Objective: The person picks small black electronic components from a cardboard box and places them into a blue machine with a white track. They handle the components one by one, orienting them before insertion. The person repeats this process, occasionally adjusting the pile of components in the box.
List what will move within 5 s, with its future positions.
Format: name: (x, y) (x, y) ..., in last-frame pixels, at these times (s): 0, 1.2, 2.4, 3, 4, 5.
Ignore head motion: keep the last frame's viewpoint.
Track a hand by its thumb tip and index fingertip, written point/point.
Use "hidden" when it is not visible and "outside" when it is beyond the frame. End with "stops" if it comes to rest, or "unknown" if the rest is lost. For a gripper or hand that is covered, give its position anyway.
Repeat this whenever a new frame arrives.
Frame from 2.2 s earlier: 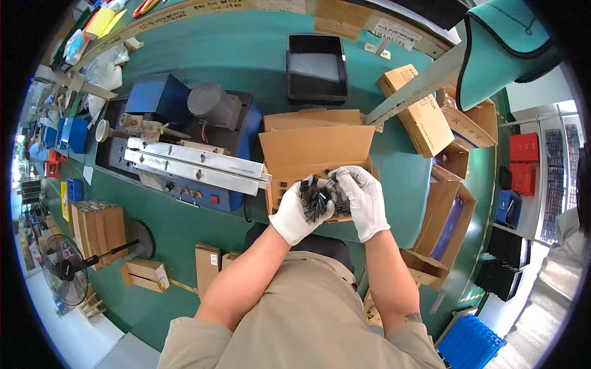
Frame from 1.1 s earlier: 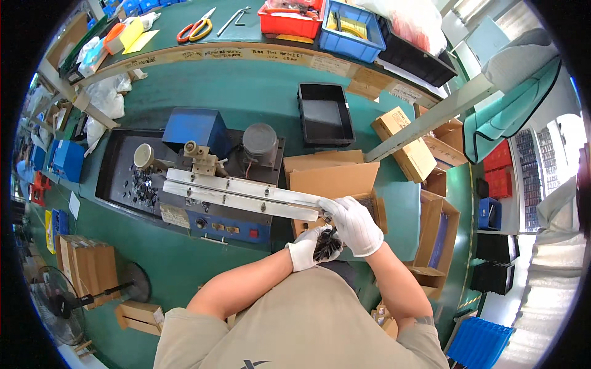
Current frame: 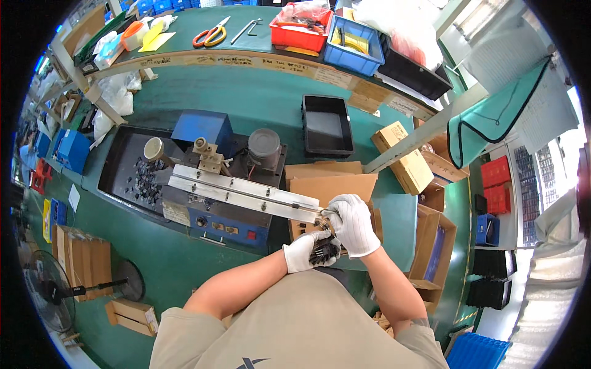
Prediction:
right hand: (332, 215)/(333, 210) (338, 232)/(336, 228) (327, 216)/(325, 205) (330, 225)/(329, 209) (323, 219)/(321, 205) (332, 229)/(333, 225)

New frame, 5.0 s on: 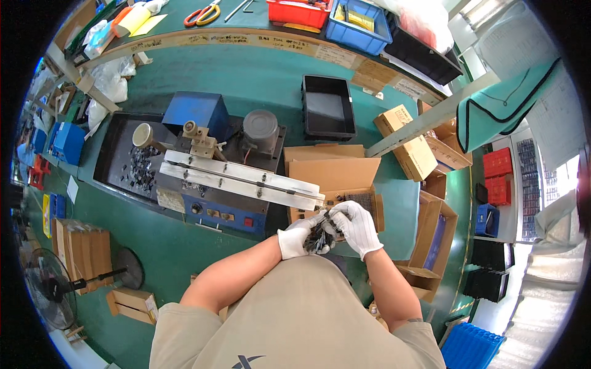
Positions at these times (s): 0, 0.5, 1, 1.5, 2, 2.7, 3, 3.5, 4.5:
small black electronic component: (327, 215) (321, 197) hidden hidden hidden hidden hidden hidden hidden
right hand: (333, 215)/(334, 212) (327, 203)/(326, 196) (317, 228)/(321, 221) (337, 206)/(340, 203) (329, 208)/(329, 199) (326, 229)/(325, 222) (338, 202)/(338, 198) (333, 205)/(335, 200) (323, 207)/(317, 195)

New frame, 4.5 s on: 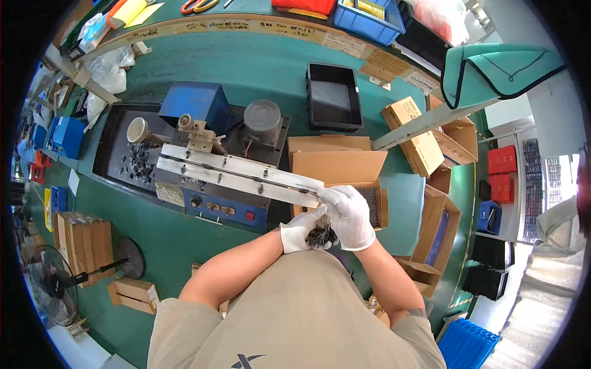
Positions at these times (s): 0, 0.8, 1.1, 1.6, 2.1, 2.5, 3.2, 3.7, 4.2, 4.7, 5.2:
small black electronic component: hidden hidden (334, 218) (335, 197) (322, 195) hidden hidden hidden hidden hidden hidden
small black electronic component: hidden hidden hidden hidden hidden hidden (331, 221) (329, 196) hidden hidden hidden
left hand: (326, 203)/(335, 221) (329, 208)/(337, 223) (334, 215)/(341, 225) (334, 212)/(339, 229) (333, 216)/(338, 225) (325, 204)/(334, 222) (331, 211)/(339, 229) (330, 209)/(336, 227) (324, 205)/(330, 222) (326, 206)/(336, 226) (330, 207)/(336, 230)
right hand: (327, 204)/(322, 192) (327, 237)/(325, 231) (339, 216)/(339, 214) (343, 200)/(343, 196) (327, 200)/(327, 190) (325, 233)/(326, 226) (335, 223)/(333, 217) (337, 199)/(335, 192) (336, 218)/(335, 202) (328, 234)/(333, 230) (339, 200)/(340, 195)

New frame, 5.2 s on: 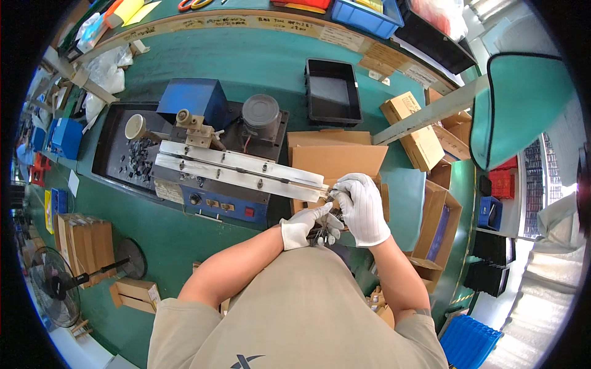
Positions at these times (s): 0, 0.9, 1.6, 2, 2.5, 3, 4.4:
left hand: (330, 202)/(337, 225) (326, 201)/(334, 216) (330, 203)/(335, 224) (328, 204)/(333, 219) (326, 199)/(333, 214) (330, 200)/(336, 219) (327, 197)/(333, 213)
right hand: (339, 195)/(341, 189) (330, 237)/(329, 230) (340, 193)/(339, 182) (330, 199)/(326, 185) (324, 226)/(325, 219) (336, 196)/(334, 189) (339, 197)/(335, 183)

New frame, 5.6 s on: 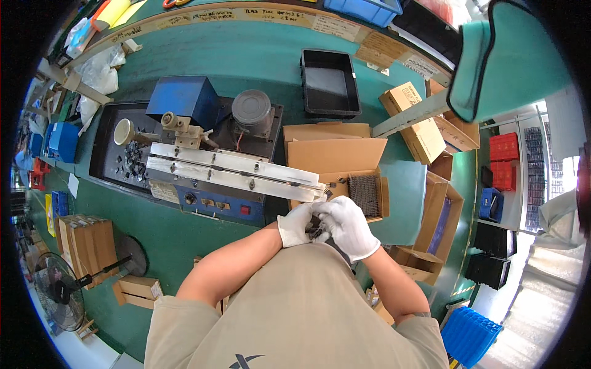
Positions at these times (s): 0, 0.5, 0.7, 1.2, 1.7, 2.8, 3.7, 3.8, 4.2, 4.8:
left hand: (324, 197)/(333, 210) (323, 195)/(329, 209) (316, 193)/(328, 208) (321, 194)/(330, 208) (325, 197)/(332, 214) (322, 199)/(332, 216) (310, 192)/(327, 208) (307, 191)/(328, 208) (311, 192)/(334, 211) (313, 193)/(332, 206)
right hand: (326, 218)/(320, 209) (329, 192)/(327, 182) (326, 196)/(324, 183) (324, 234)/(315, 231) (336, 193)/(333, 182) (337, 203)/(338, 195) (320, 220)/(318, 206) (316, 235)/(312, 226) (334, 215)/(330, 205) (324, 196)/(326, 178)

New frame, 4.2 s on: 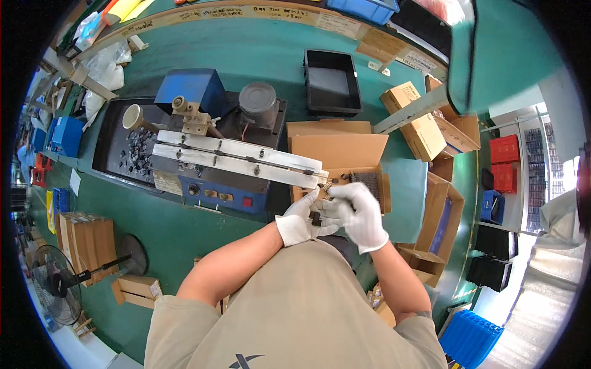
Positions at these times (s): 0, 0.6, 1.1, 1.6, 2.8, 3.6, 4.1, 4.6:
left hand: (313, 185)/(335, 204) (314, 186)/(334, 199) (317, 188)/(336, 200) (318, 187)/(334, 204) (313, 185)/(335, 197) (318, 210)/(320, 191) (325, 214)/(341, 215) (324, 217)/(338, 216)
right hand: (335, 204)/(332, 195) (325, 186)/(327, 167) (328, 220)/(320, 211) (334, 183)/(329, 158) (331, 180)/(330, 170) (394, 206)/(387, 202) (397, 229)/(390, 227) (397, 232)/(390, 230)

